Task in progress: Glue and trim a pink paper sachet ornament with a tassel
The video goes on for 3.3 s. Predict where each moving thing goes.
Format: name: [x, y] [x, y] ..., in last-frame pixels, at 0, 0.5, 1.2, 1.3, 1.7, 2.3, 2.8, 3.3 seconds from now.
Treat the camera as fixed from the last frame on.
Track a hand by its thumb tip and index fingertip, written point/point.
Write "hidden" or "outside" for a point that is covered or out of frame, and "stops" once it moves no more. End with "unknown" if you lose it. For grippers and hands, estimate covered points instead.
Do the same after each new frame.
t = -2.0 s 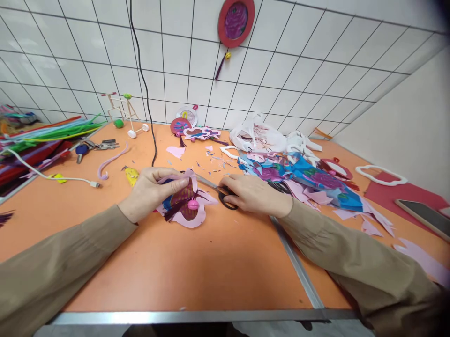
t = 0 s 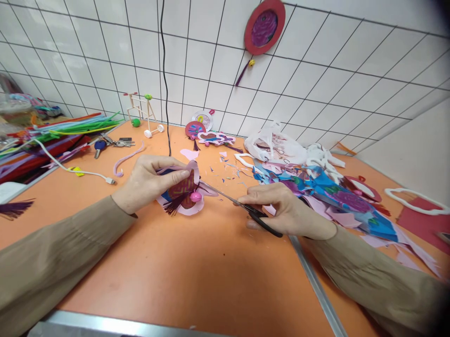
pink paper sachet ornament with tassel: [183, 189] [183, 190] [184, 190] [184, 190] [185, 192] [176, 222] [197, 213] [205, 212]
black-handled scissors: [242, 205] [242, 205] [244, 205] [243, 204] [241, 196] [232, 207] [226, 220] [226, 220]
left hand: [190, 173]/[191, 175] [190, 174]/[190, 176] [190, 173]/[188, 177] [190, 173]/[188, 177] [193, 174]/[189, 177] [196, 204]/[191, 208] [225, 199]/[216, 205] [234, 200]/[222, 205]
right hand: [243, 225]/[234, 211] [243, 223]/[235, 211] [243, 222]/[236, 209] [243, 221]/[236, 208] [239, 210]/[232, 198] [243, 216]/[232, 205] [237, 227]/[220, 212] [226, 219]/[228, 225]

